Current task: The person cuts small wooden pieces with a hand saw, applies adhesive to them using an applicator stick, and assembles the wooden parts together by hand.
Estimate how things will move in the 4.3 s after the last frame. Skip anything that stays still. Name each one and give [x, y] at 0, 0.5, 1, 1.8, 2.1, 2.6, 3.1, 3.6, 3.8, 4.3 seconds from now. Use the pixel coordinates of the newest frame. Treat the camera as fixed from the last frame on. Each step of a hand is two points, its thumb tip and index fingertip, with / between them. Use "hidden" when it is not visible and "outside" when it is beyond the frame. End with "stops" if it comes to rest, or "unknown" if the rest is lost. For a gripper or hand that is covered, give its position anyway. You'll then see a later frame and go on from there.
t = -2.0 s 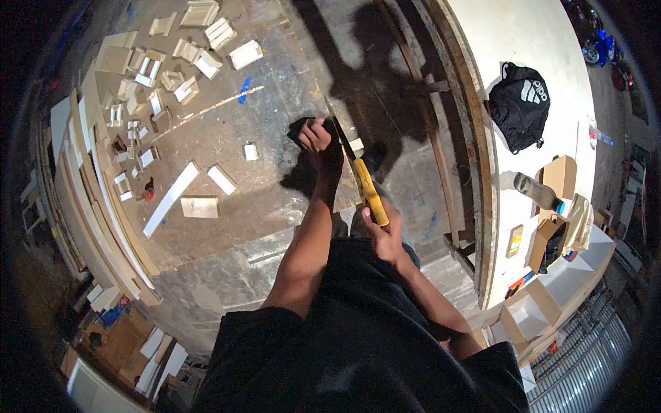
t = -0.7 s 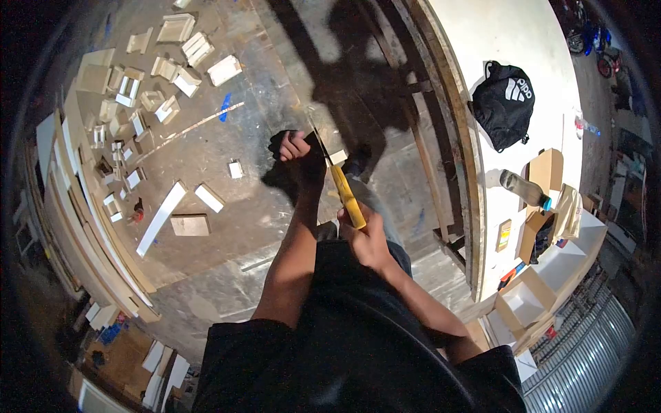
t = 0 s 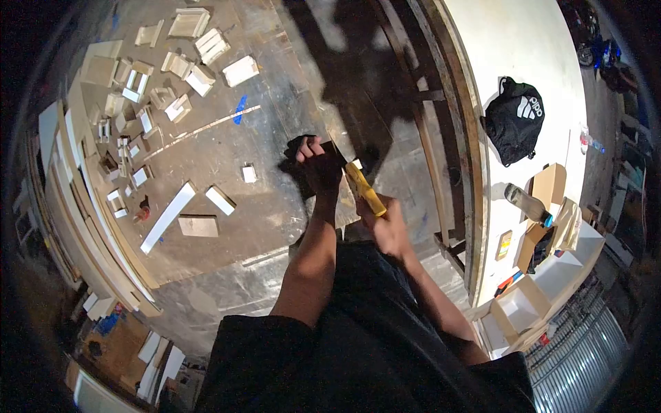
hand saw with yellow handle: [349, 170] [350, 179] [358, 194] [352, 184] [356, 186] [368, 206] [366, 201] [421, 183] [415, 169] [315, 166]
small plain plywood piece: [333, 165] [332, 170] [331, 168] [331, 168] [332, 170] [334, 172] [330, 175] [326, 178] [317, 193] [254, 250]
left hand: [324, 148]/[318, 138] [324, 149]/[318, 139] [318, 147]/[313, 138] [323, 149]/[319, 138] [326, 150]/[320, 137] [324, 151]/[319, 138] [325, 155]/[319, 140] [324, 175]/[315, 166] [316, 197]/[309, 189] [260, 256]/[248, 250]
right hand: [361, 206]/[366, 200] [366, 222]/[374, 207] [370, 243]/[370, 240] [364, 225]/[366, 225] [367, 230]/[369, 229] [377, 248]/[379, 245] [381, 245]/[381, 245] [423, 213]/[421, 226] [418, 204]/[415, 216] [334, 244]/[338, 237]

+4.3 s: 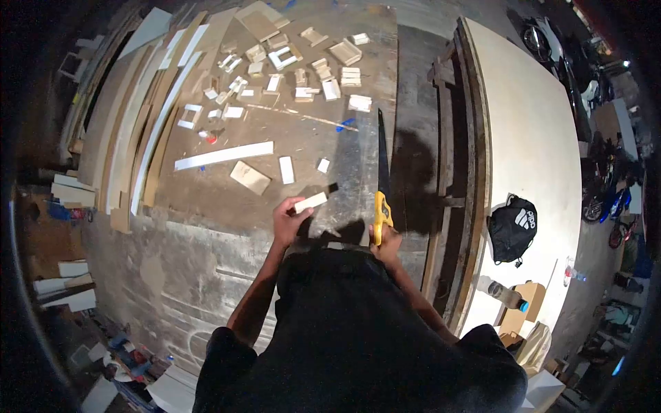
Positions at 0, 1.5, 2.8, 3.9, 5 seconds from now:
hand saw with yellow handle: [382, 178] [343, 156] stops
small plain plywood piece: [310, 202] [301, 213] [187, 157] [154, 139] [149, 140]
small white-faced wooden block: [287, 169] [287, 169] [198, 167] [162, 148] [166, 150]
left hand: [311, 210]/[305, 200] [279, 200]/[272, 173] [172, 183]/[171, 142] [130, 159]/[136, 115] [131, 165]/[140, 129]
right hand: [371, 230]/[377, 227] [305, 223]/[306, 221] [181, 185]/[194, 140] [137, 167]/[167, 123] [129, 160]/[168, 126]

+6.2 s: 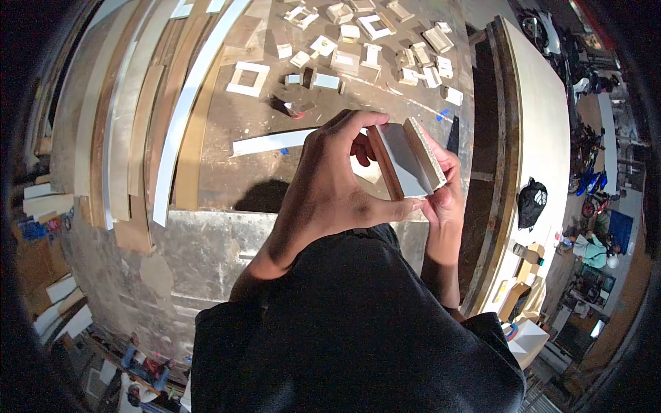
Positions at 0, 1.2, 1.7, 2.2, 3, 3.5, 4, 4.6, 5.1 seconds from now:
small plain plywood piece: [423, 155] [428, 152] [425, 157] [410, 153] [425, 154] [457, 168] [442, 160] [420, 145] [349, 162]
small white-faced wooden block: [398, 161] [401, 159] [398, 164] [384, 160] [398, 161] [438, 179] [415, 167] [383, 155] [334, 164]
left hand: [410, 204]/[387, 121] [406, 204]/[391, 115] [402, 205]/[391, 120] [390, 205]/[375, 122] [411, 207]/[395, 118] [448, 215]/[443, 130] [426, 208]/[411, 119] [399, 191]/[364, 114] [346, 189]/[333, 143]
right hand: [448, 205]/[409, 122] [450, 201]/[412, 125] [446, 205]/[408, 129] [428, 201]/[399, 127] [443, 196]/[406, 123] [463, 217]/[431, 119] [448, 197]/[420, 119] [432, 195]/[398, 110] [352, 186]/[347, 148]

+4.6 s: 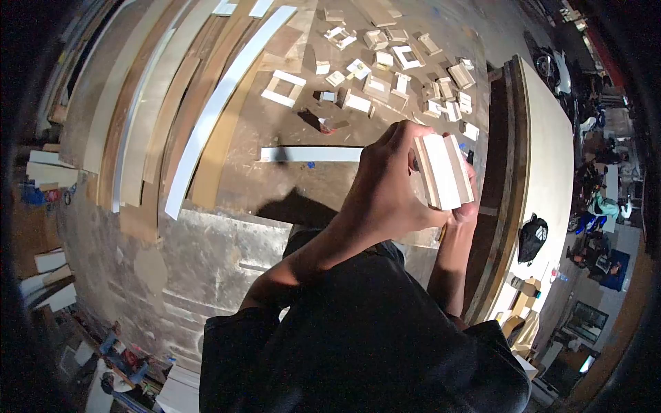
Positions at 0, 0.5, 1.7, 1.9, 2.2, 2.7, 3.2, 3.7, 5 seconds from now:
small plain plywood piece: [459, 169] [382, 181] [435, 216] [442, 212] [444, 211] [456, 207] [453, 207] [450, 207] [312, 115]
small white-faced wooden block: [436, 172] [365, 181] [358, 200] [359, 200] [362, 207] [420, 202] stops
left hand: [448, 203]/[430, 136] [380, 205]/[371, 161] [381, 215]/[367, 185] [381, 214]/[368, 185] [384, 220]/[368, 193] [435, 216]/[431, 186] [397, 208]/[409, 183] [454, 214]/[454, 197] [319, 115]/[313, 120]
right hand: [469, 210]/[439, 138] [384, 203]/[381, 167] [442, 219]/[434, 210] [443, 220]/[440, 206] [442, 223]/[448, 202] [459, 216]/[454, 200] [459, 214]/[450, 204] [460, 201]/[437, 201] [337, 118]/[342, 122]

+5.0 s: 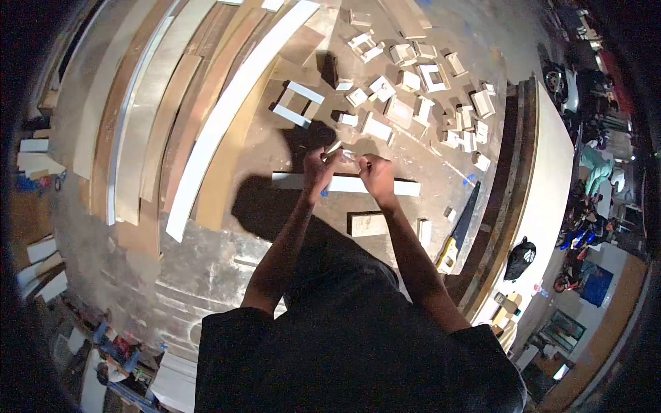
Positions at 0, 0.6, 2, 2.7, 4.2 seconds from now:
small plain plywood piece: [333, 149] [331, 149] [389, 251] [408, 289] [434, 334]
thin glue applicator stick: [353, 157] [358, 156] [453, 251] [490, 285] [460, 305]
left hand: [341, 151]/[333, 153] [338, 149]/[334, 151] [382, 253]/[397, 239] [402, 289]/[412, 278] [434, 342]/[439, 316]
right hand: [361, 158]/[365, 161] [367, 155]/[366, 163] [468, 274]/[467, 255] [491, 294]/[489, 282] [471, 311]/[473, 301]

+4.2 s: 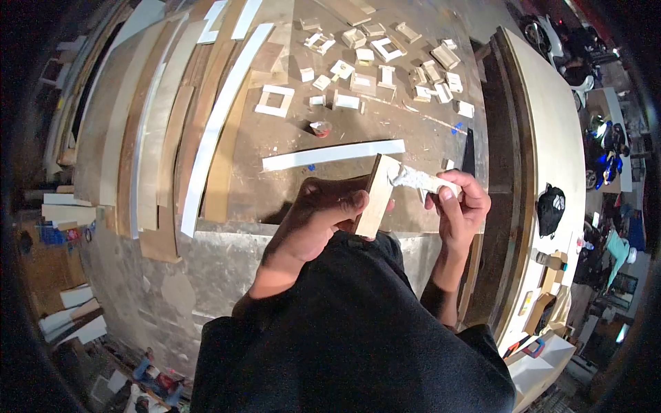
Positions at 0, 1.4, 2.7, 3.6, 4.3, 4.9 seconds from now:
small plain plywood piece: [377, 196] [362, 187] [359, 192] [368, 188] [359, 179] [364, 176]
thin glue applicator stick: [423, 182] [409, 177] [398, 204] [403, 184] [408, 191] [411, 212]
left hand: [366, 192]/[384, 181] [348, 191]/[363, 177] [346, 197]/[362, 190] [354, 194]/[369, 179] [343, 182]/[359, 171] [349, 185]/[361, 172]
right hand: [442, 186]/[440, 175] [440, 194]/[444, 188] [420, 197]/[414, 191] [421, 178]/[415, 171] [421, 194]/[421, 176] [418, 214]/[416, 198]

